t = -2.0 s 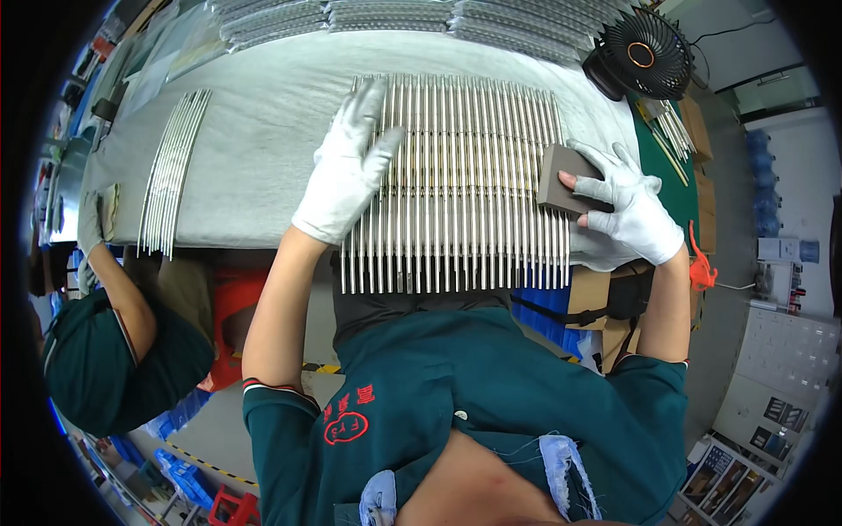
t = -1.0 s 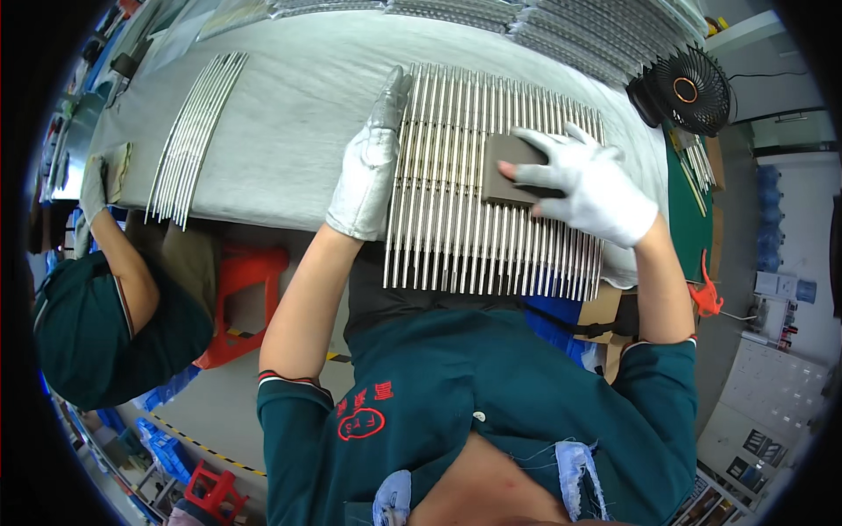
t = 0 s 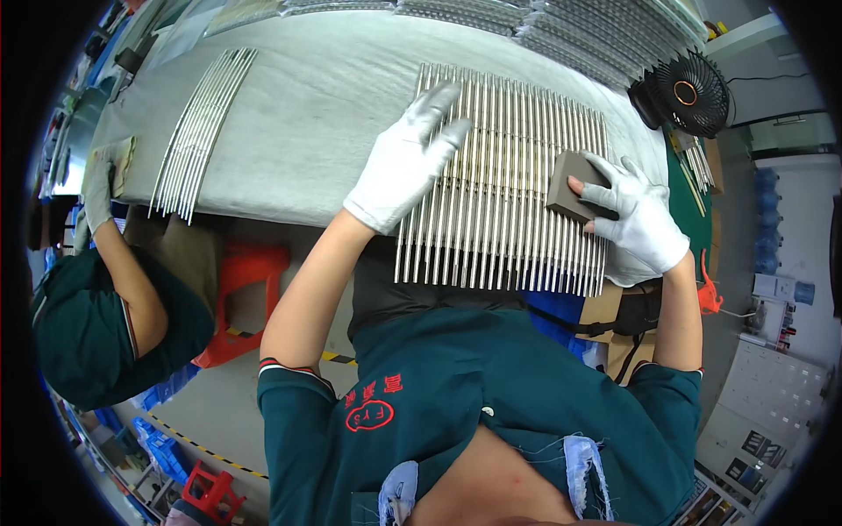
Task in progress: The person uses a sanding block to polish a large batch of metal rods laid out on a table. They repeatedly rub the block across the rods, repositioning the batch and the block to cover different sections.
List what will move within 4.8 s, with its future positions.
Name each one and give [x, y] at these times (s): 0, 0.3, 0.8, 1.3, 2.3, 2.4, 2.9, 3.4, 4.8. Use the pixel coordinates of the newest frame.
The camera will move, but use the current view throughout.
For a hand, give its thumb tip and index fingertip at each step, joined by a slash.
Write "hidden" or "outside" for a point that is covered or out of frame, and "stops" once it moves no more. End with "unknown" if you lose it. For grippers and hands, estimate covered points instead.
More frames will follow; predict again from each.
gray sanding block: [576, 187] [578, 172] [573, 168] [586, 193] [518, 176] [560, 192] [554, 152] [632, 201] [535, 175]
large batch of metal rods: [507, 176] [504, 177] [467, 173] [466, 172] [465, 169] [464, 169] [486, 177] [521, 184] [512, 175]
left hand: [464, 129]/[452, 87] [498, 179]/[495, 124] [338, 93]/[363, 73] [326, 94]/[360, 75] unknown
right hand: [587, 225]/[568, 179] [591, 211]/[570, 164] [593, 214]/[572, 167] [598, 230]/[578, 185] [538, 217]/[507, 176] [577, 231]/[549, 187] [564, 189]/[539, 148] [635, 240]/[625, 195] [542, 212]/[517, 175]

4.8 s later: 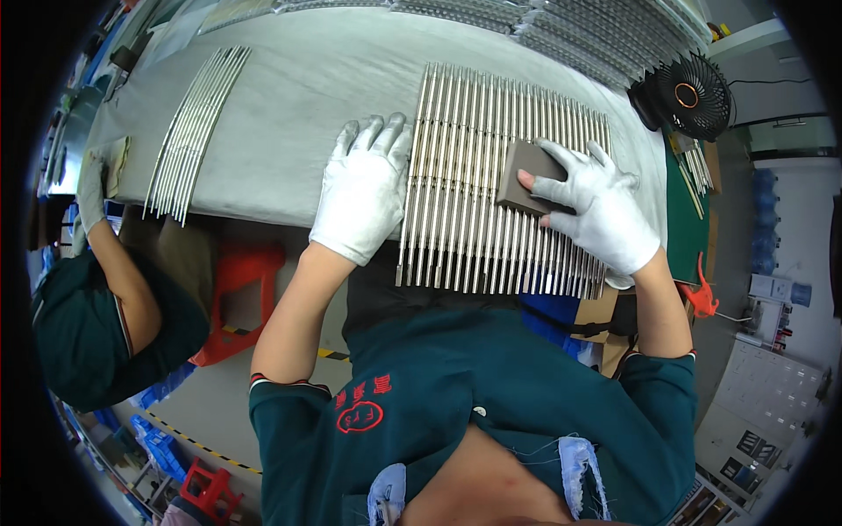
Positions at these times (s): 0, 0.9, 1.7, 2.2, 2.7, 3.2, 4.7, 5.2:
gray sanding block: [533, 178] [575, 194] [535, 150] [588, 179] [516, 168] [470, 160] [646, 192] [624, 212]
large batch of metal rods: [509, 178] [511, 180] [473, 177] [478, 178] [479, 181] [478, 178] [523, 189] [530, 188]
left hand: [396, 168]/[405, 128] [402, 153]/[409, 118] [352, 95]/[373, 70] [344, 103]/[366, 72] [339, 94]/[368, 72] [342, 95]/[373, 71] [433, 151]/[431, 92] [365, 89]/[401, 73]
right hand: [539, 215]/[515, 178] [582, 233]/[565, 191] [552, 198]/[531, 148] [598, 226]/[585, 171] [534, 208]/[509, 168] [478, 196]/[452, 157] [644, 226]/[638, 185] [623, 246]/[612, 207]

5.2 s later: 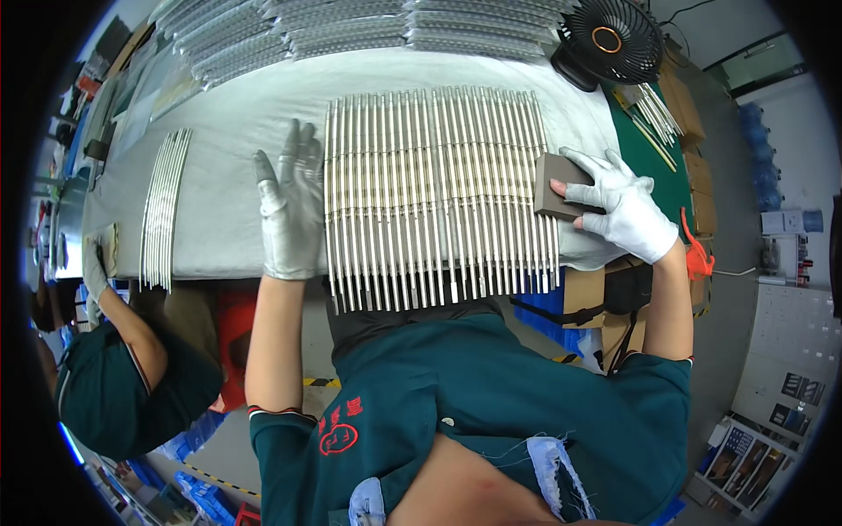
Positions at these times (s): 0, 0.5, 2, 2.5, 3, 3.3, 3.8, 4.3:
gray sanding block: [567, 187] [478, 175] [439, 118] [437, 131] [373, 140] [404, 136] [382, 165] [384, 177]
left hand: [258, 155]/[302, 121] [262, 156]/[318, 122] [409, 311]/[396, 247] [405, 300]/[404, 248] [416, 315]/[403, 271] [421, 315]/[403, 271] stops
right hand: [576, 224]/[551, 186] [497, 209]/[465, 178] [448, 152]/[439, 98] [457, 174]/[439, 114] [411, 170]/[375, 141] [445, 168]/[405, 140] [425, 191]/[385, 169] [429, 208]/[391, 185]

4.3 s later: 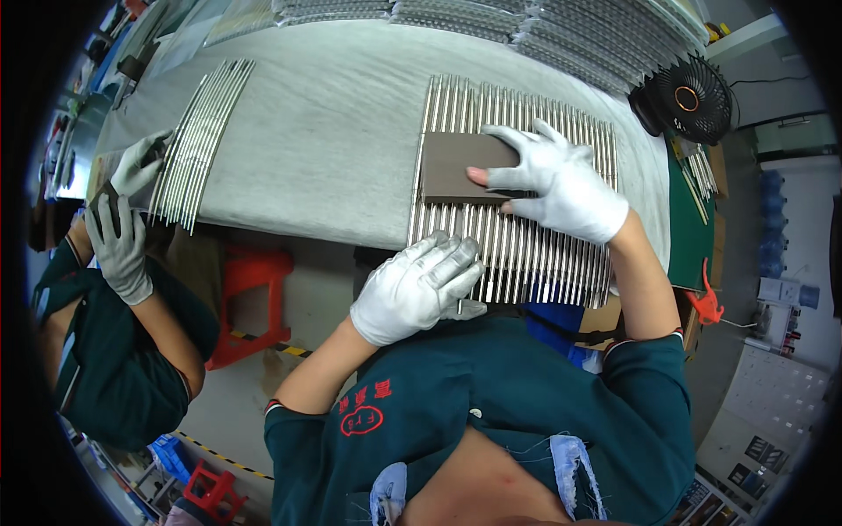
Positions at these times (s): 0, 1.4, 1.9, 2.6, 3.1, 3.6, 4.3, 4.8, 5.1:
gray sanding block: [470, 167] [616, 154] [581, 150] [553, 145] [516, 154] [523, 182] [656, 141] [646, 154] [623, 210]
left hand: [477, 308]/[479, 264] [513, 304]/[530, 241] [514, 321]/[530, 268] [519, 325]/[536, 267] [520, 323]/[530, 269] [519, 325]/[529, 269] [518, 327]/[525, 256] [515, 306]/[530, 242] [470, 245]/[440, 160]
right hand: [506, 208]/[476, 177] [612, 202]/[630, 155] [589, 195]/[583, 147] [570, 181]/[549, 142] [548, 194]/[519, 156] [557, 219]/[529, 184] [649, 189]/[669, 141] [641, 208]/[657, 156] [633, 252]/[624, 213]

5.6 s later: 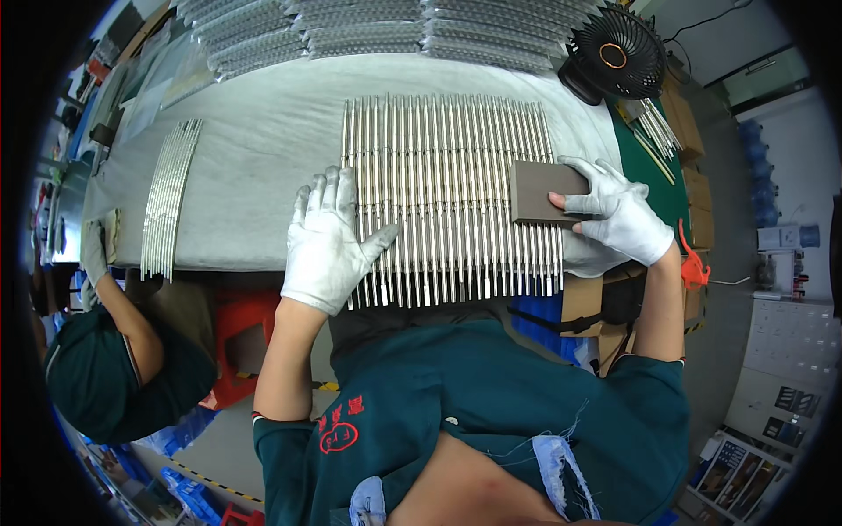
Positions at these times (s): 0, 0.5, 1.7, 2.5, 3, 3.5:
gray sanding block: [550, 193] [530, 101] [484, 148] [528, 136] [560, 137] [558, 173]
left hand: [389, 228]/[339, 168] [501, 301]/[490, 225] [517, 306]/[511, 259] [518, 307]/[513, 257] [515, 311]/[517, 244] [516, 296]/[520, 238]
right hand: [578, 228]/[548, 201] [541, 141]/[540, 92] [518, 178]/[486, 149] [550, 168]/[524, 134] [578, 182]/[565, 135] [579, 213]/[561, 173]

